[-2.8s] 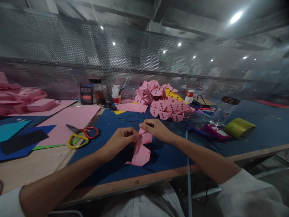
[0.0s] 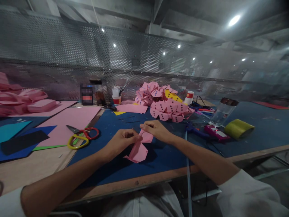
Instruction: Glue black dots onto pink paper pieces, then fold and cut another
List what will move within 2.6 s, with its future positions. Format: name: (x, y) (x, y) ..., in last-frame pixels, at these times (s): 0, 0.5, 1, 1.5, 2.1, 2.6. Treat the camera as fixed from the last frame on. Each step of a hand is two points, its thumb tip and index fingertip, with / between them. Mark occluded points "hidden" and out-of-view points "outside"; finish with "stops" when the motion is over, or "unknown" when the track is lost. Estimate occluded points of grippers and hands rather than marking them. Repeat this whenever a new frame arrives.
right hand: (139, 125)/(148, 133) (140, 123)/(151, 130) (142, 120)/(154, 127) (141, 122)/(148, 129) (140, 123)/(147, 130) (142, 122)/(150, 129)

